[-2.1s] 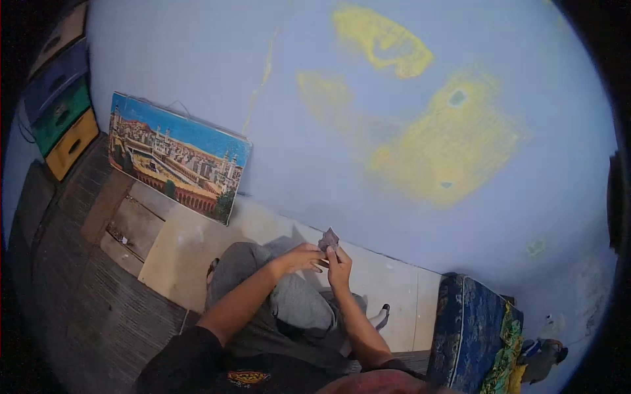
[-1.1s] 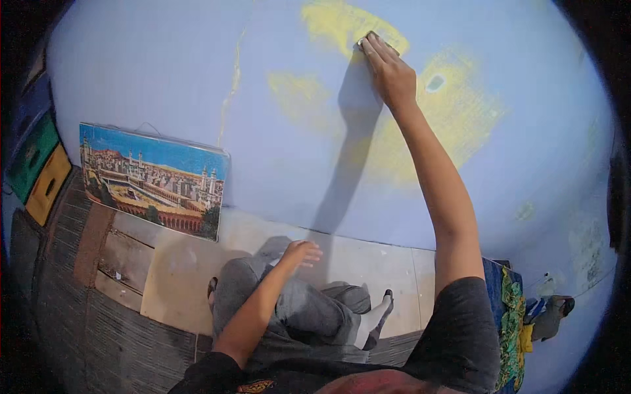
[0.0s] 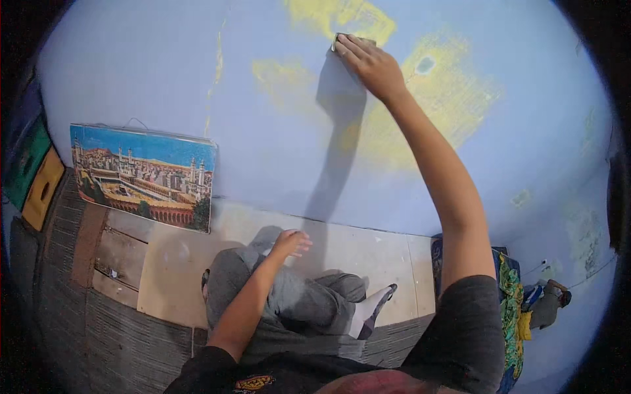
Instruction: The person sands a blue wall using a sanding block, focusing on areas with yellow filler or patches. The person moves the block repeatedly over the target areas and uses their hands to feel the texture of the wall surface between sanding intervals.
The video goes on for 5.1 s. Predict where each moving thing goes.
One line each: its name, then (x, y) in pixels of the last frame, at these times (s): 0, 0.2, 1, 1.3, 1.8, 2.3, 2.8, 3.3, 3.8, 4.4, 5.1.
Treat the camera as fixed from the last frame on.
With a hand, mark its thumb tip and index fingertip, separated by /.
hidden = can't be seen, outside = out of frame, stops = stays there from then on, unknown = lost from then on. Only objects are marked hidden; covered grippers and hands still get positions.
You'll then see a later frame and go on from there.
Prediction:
small folded brown sandpaper: (340, 43) (374, 20) (336, 38) (359, 14) (360, 10) (339, 13) (342, 7) (328, 6) (324, 0) (331, 3) (326, 22)
right hand: (354, 56)/(341, 41) (376, 39)/(367, 24) (352, 52)/(336, 37) (368, 33)/(355, 18) (366, 30)/(354, 13) (362, 26)/(344, 11) (357, 23)/(345, 10) (347, 22)/(332, 8) (339, 15)/(322, 1) (347, 21)/(330, 5) (345, 33)/(329, 21)

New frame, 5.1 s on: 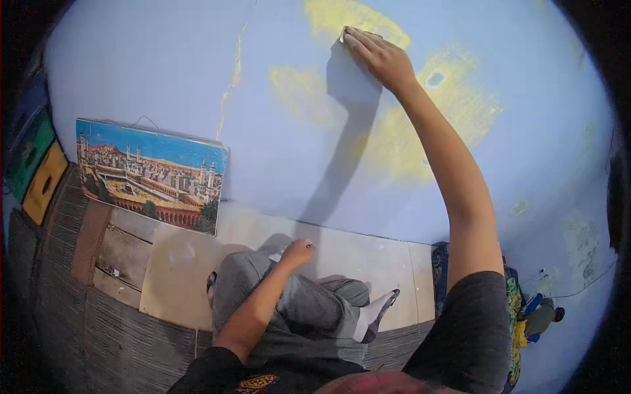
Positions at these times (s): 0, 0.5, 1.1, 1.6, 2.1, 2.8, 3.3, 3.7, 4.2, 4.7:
small folded brown sandpaper: (347, 35) (343, 32) (363, 22) (364, 23) (367, 26) (370, 26) (344, 145) (318, 260) (317, 253) (320, 245)
left hand: (313, 249)/(311, 249) (316, 249)/(312, 249) (314, 252)/(310, 253) (312, 251)/(308, 252) (312, 253)/(309, 254) (311, 253)/(307, 255) (315, 253)/(309, 253) (305, 259)/(297, 259) (305, 268)/(295, 267) (306, 264)/(298, 259)
right hand: (364, 48)/(350, 35) (358, 44)/(344, 32) (375, 38)/(362, 23) (376, 41)/(366, 25) (376, 43)/(367, 26) (383, 42)/(370, 25) (357, 161)/(350, 147) (322, 256)/(321, 254) (321, 256)/(323, 255) (321, 249)/(321, 249)

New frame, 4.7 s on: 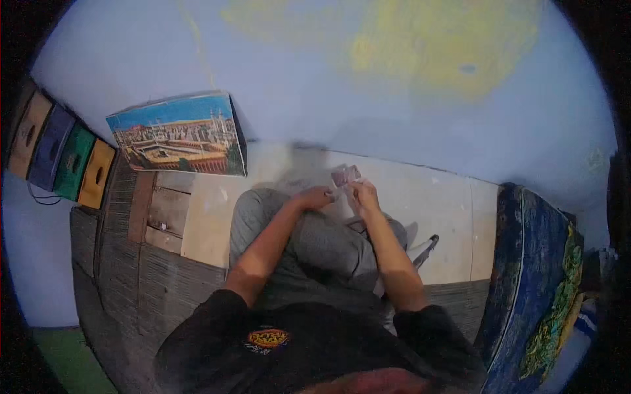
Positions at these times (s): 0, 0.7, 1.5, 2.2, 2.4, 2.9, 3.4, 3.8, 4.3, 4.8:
small folded brown sandpaper: (345, 176) (327, 181) (329, 187) (324, 177) (298, 142) outside outside outside outside outside
left hand: (333, 199)/(327, 193) (323, 178)/(319, 179) (327, 180)/(322, 182) (323, 178)/(322, 170) (299, 142)/(298, 137) outside outside outside outside outside
right hand: (347, 181)/(347, 181) (343, 190)/(347, 171) (330, 186)/(332, 177) (330, 184)/(328, 182) (332, 190)/(330, 188) (322, 202)/(325, 196) (320, 208)/(322, 198) (325, 208)/(329, 195) stops

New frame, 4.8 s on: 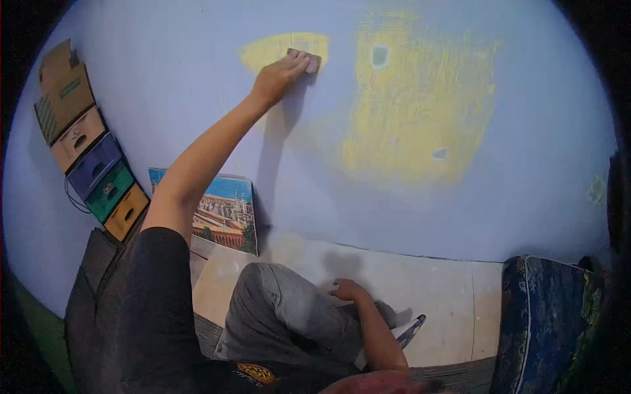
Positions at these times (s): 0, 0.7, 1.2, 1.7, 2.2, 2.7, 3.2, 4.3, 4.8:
small folded brown sandpaper: (307, 61) (290, 69) (275, 47) (280, 50) (277, 42) (300, 111) (316, 258) (327, 269) (332, 267)
left hand: (291, 67)/(302, 55) (276, 73)/(291, 63) (268, 61)/(279, 47) (269, 60)/(283, 47) (271, 57)/(280, 43) (289, 122)/(299, 110) (311, 260)/(313, 257) (323, 264)/(325, 266) (326, 262)/(328, 262)
right hand: (329, 293)/(335, 283) (328, 294)/(335, 284) (327, 292)/(335, 284) (327, 293)/(335, 284) (329, 291)/(336, 283) (331, 292)/(338, 284) (343, 274)/(342, 265) (324, 283)/(333, 257) (328, 279)/(337, 254)

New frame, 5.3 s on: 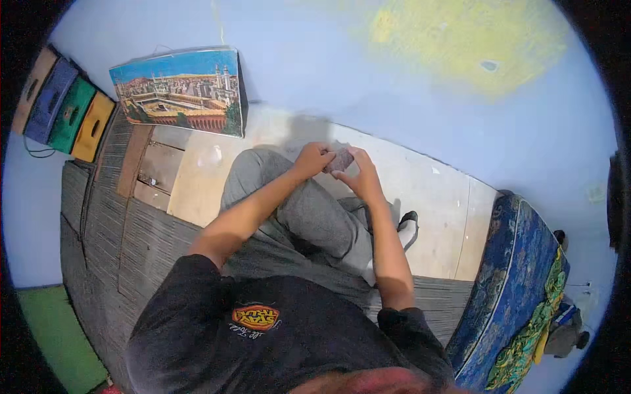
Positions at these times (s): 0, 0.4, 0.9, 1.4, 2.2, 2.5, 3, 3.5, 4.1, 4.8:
small folded brown sandpaper: (340, 161) (340, 173) (340, 179) (341, 181) (341, 173) (338, 173) (338, 176) (349, 56) outside hidden
left hand: (335, 153)/(333, 156) (341, 164)/(340, 166) (339, 171)/(337, 171) (340, 171)/(337, 174) (331, 170)/(326, 170) (331, 172)/(324, 171) (336, 149)/(330, 144) (328, 149)/(320, 145) (332, 155)/(326, 149) (332, 157)/(325, 153)
right hand: (337, 172)/(349, 146) (351, 171)/(352, 158) (348, 176)/(351, 172) (350, 175)/(355, 172) (350, 171)/(351, 160) (334, 180)/(332, 169) (340, 179)/(338, 174) (357, 63)/(349, 54) outside unknown

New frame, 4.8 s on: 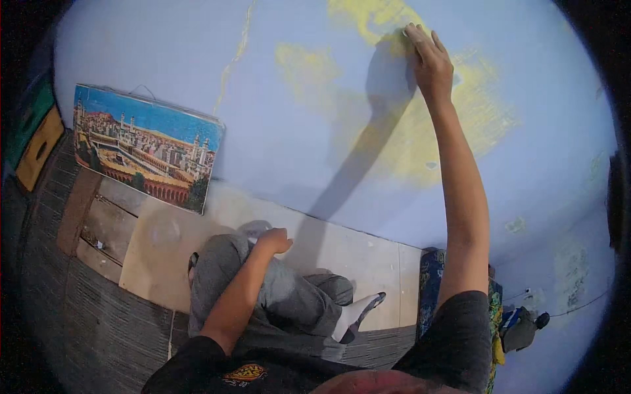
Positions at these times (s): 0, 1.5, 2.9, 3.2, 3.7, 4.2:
small folded brown sandpaper: (410, 33) (400, 42) (377, 50) stops
right hand: (409, 48)/(402, 32) (404, 53)/(393, 38) (390, 59)/(376, 45) (384, 61)/(371, 48) stops

